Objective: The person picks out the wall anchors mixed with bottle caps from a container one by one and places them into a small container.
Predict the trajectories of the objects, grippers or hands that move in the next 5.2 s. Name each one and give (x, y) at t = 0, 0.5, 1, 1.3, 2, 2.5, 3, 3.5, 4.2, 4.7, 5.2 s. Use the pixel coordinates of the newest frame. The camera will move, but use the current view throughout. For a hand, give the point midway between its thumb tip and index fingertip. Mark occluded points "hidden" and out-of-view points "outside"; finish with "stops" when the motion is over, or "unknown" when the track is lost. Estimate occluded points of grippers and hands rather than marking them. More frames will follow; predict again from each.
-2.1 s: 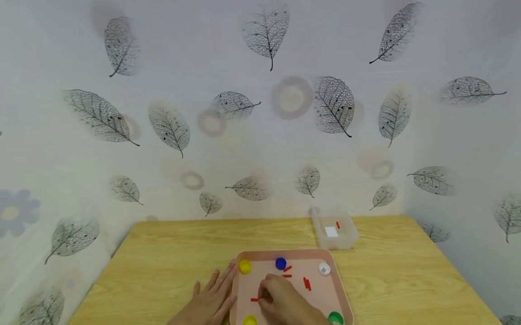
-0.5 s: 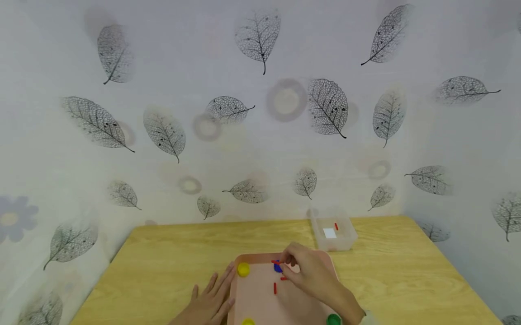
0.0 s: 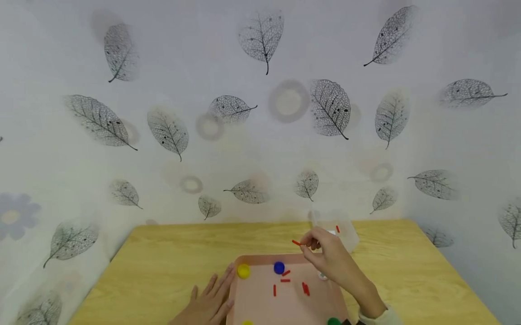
red wall anchor: (297, 243) (313, 230) (326, 224) (331, 225) (335, 227) (333, 230) (329, 239) hidden hidden hidden hidden
right hand: (301, 249) (317, 235) (330, 229) (335, 229) (339, 231) (337, 234) (337, 233) (337, 233) (336, 231) (323, 257) (309, 275)

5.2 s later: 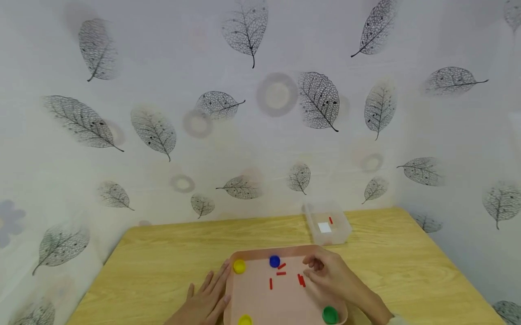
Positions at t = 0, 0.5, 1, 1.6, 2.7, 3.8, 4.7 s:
red wall anchor: (303, 282) (303, 282) (303, 281) (301, 282) (299, 277) (314, 244) (326, 225)
right hand: (305, 269) (305, 279) (304, 283) (304, 284) (303, 281) (319, 249) (331, 229)

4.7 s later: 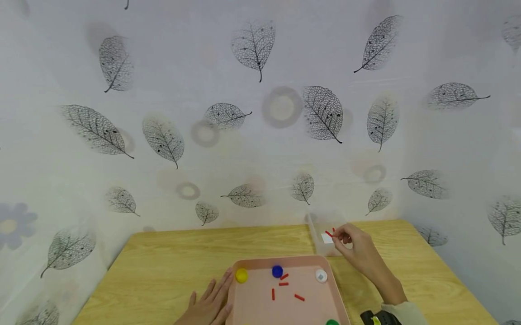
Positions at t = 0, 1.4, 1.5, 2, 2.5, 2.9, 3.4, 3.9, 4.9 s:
right hand: (335, 239) (335, 237) (335, 236) (334, 235) (330, 234) (328, 241) (320, 256) (308, 272) (303, 292)

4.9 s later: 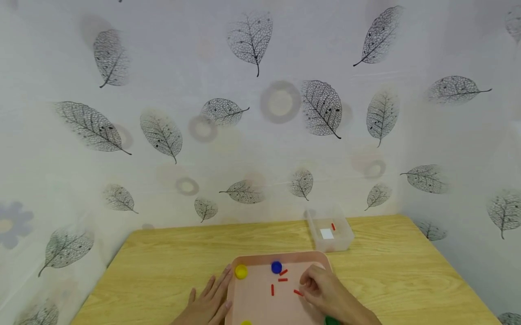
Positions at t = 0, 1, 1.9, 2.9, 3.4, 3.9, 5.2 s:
red wall anchor: (299, 292) (298, 294) (297, 287) (307, 254) (317, 233) (326, 228) (334, 227)
right hand: (302, 289) (300, 297) (300, 289) (312, 259) (321, 239) (328, 233) (338, 230)

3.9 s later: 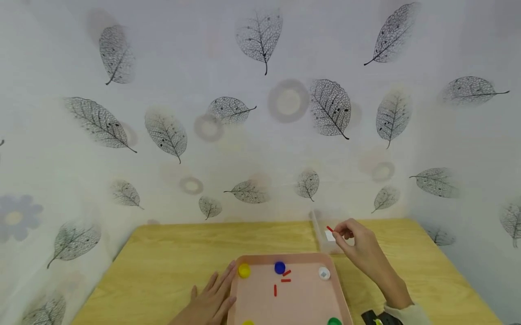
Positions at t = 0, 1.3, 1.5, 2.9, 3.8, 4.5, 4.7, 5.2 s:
right hand: (333, 235) (344, 232) (341, 233) (341, 232) (321, 243) (298, 261) (292, 265) (291, 274)

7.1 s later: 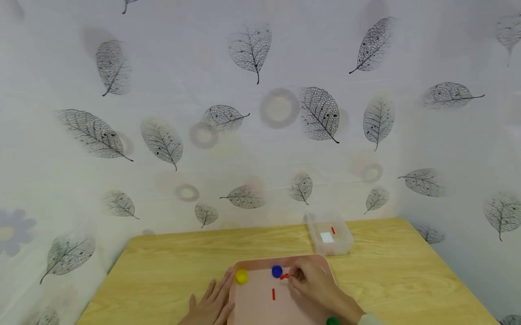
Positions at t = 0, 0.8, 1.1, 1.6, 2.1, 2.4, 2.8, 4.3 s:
red wall anchor: (286, 275) (295, 257) (301, 251) (313, 238) (322, 228) (328, 226) (333, 227) (334, 230)
left hand: (234, 285) (235, 286) (237, 297) (237, 296) (238, 305) (236, 287) stops
right hand: (290, 279) (299, 262) (306, 255) (317, 244) (326, 233) (333, 231) (338, 232) (338, 234)

